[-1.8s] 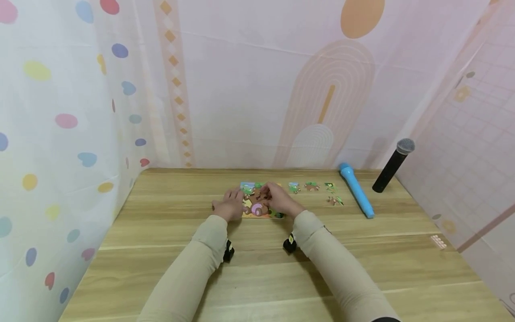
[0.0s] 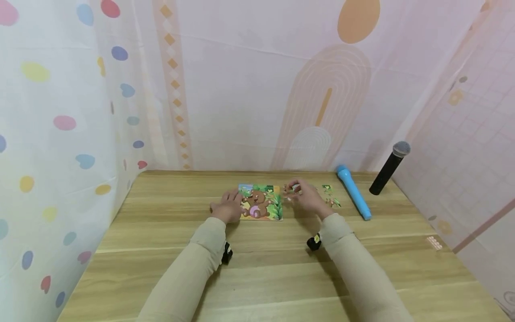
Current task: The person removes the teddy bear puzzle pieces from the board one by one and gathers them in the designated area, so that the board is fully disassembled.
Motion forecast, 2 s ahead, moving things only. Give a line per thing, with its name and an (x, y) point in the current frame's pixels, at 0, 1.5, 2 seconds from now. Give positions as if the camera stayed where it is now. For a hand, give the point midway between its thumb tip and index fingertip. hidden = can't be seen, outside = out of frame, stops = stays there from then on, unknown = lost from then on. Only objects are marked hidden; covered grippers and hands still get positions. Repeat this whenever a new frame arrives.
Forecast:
brown puzzle piece: (290, 192) (316, 203) (315, 203)
right hand: (277, 191) (305, 201) (306, 193)

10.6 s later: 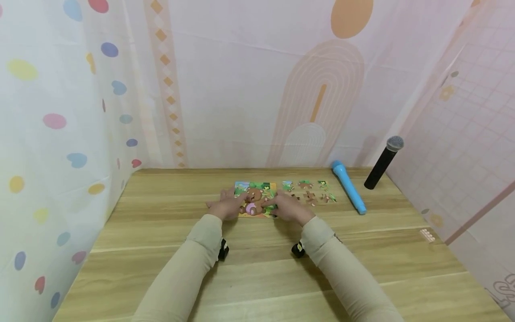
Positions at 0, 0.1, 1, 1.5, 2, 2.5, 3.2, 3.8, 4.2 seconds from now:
left hand: (231, 191) (231, 192) (240, 198) (232, 208) (231, 206) (231, 208) (228, 199) (227, 205) (222, 208)

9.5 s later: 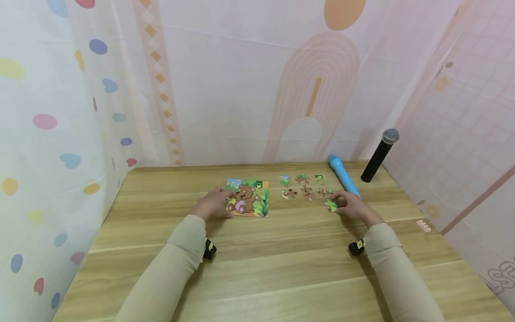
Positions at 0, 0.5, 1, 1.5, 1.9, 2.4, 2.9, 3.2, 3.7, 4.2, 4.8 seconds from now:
right hand: (320, 204) (322, 204) (322, 205) (308, 191) (254, 201) (241, 206) (243, 203) (244, 202) (239, 202) stops

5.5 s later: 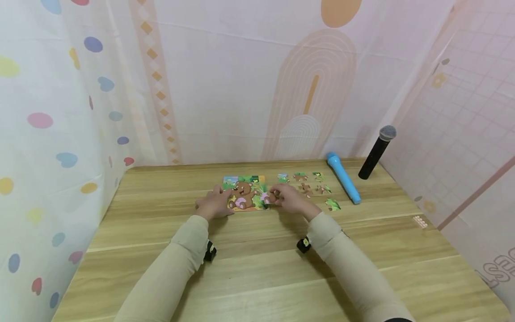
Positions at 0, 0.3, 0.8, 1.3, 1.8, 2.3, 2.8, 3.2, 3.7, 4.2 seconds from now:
pink and brown puzzle piece: (269, 198) (290, 195) (311, 206) stops
right hand: (262, 197) (284, 195) (301, 205) (304, 206) (297, 200) (248, 202) (227, 199) (223, 199) stops

